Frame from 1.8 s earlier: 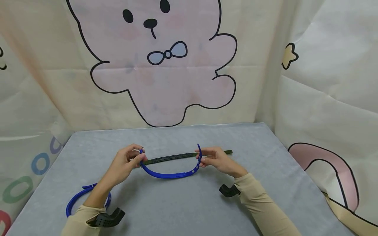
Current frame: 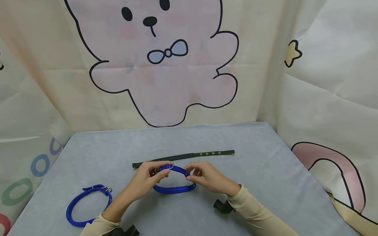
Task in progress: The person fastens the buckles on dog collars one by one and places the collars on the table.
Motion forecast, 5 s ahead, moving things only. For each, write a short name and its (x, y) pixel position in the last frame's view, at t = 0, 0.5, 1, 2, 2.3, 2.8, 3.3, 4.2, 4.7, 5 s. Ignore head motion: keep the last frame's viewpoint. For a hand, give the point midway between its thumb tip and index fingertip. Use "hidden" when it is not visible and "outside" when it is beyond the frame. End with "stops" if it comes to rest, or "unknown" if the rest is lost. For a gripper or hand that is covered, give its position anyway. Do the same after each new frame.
blue dog collar: (174, 189) (174, 190) (172, 189) (175, 187) (175, 192) (174, 189) (167, 194) (167, 199) (167, 196) (168, 196)
left hand: (173, 168) (175, 171) (176, 170) (179, 183) (181, 184) (178, 178) (175, 171) (178, 175) (175, 172) (176, 172)
right hand: (186, 177) (184, 177) (180, 173) (177, 178) (179, 181) (182, 172) (187, 167) (186, 169) (184, 172) (185, 173)

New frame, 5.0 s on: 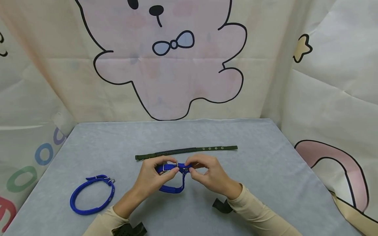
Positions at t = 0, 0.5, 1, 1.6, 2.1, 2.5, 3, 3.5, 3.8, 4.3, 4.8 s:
blue dog collar: (171, 189) (172, 190) (169, 193) (170, 199) (170, 201) (170, 197) (175, 188) (176, 187) (175, 185) stops
left hand: (180, 166) (180, 165) (182, 170) (186, 176) (185, 176) (185, 179) (184, 169) stops
right hand: (189, 168) (185, 167) (181, 168) (184, 172) (187, 170) (192, 166) (198, 156) (197, 156) (195, 157) (186, 167) (186, 167)

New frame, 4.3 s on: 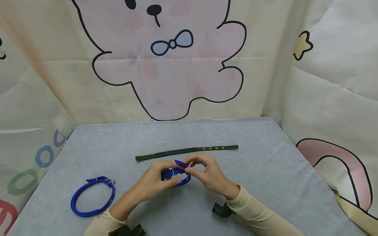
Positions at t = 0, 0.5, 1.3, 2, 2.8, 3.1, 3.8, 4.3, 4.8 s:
left hand: (186, 174) (184, 172) (182, 173) (182, 171) stops

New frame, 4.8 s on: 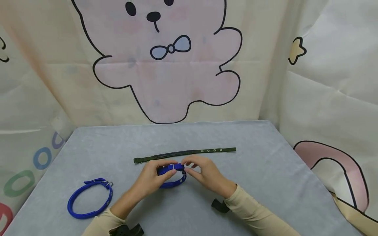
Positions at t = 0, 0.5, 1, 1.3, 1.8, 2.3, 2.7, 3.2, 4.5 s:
blue dog collar: (172, 184) (171, 185) (173, 185) (175, 183) (175, 186) (175, 181) (173, 179) (168, 184) (143, 200)
left hand: (180, 169) (179, 167) (172, 160) (170, 158) (167, 160) (167, 159) (165, 157) (160, 163) (136, 179)
right hand: (184, 169) (181, 169) (186, 160) (189, 156) (189, 158) (191, 154) (189, 154) (183, 160) (160, 178)

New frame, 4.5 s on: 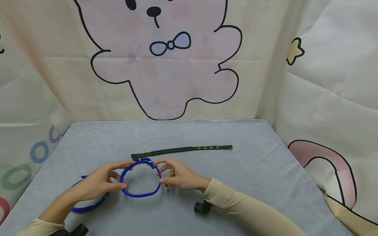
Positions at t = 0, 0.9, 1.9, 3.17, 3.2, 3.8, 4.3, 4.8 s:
blue dog collar: (141, 195) (130, 199) (127, 204) stops
left hand: (133, 174) (123, 181) (122, 188) (152, 151) (153, 151) (162, 142) (151, 140) (149, 143)
right hand: (157, 174) (146, 179) (141, 184) (175, 155) (176, 154) (189, 143) (202, 136) (208, 137)

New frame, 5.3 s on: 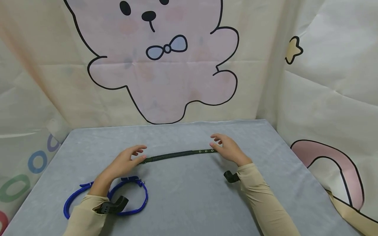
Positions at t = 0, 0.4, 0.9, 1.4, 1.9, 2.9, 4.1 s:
dark green dog collar: (182, 153) (182, 153) (182, 153) (182, 153) (181, 153) (178, 163) (174, 165)
left hand: (148, 152) (147, 154) (147, 157) (147, 158) (144, 161) (143, 153) (145, 143)
right hand: (213, 141) (216, 144) (219, 147) (223, 148) (227, 149) (217, 142) (201, 141)

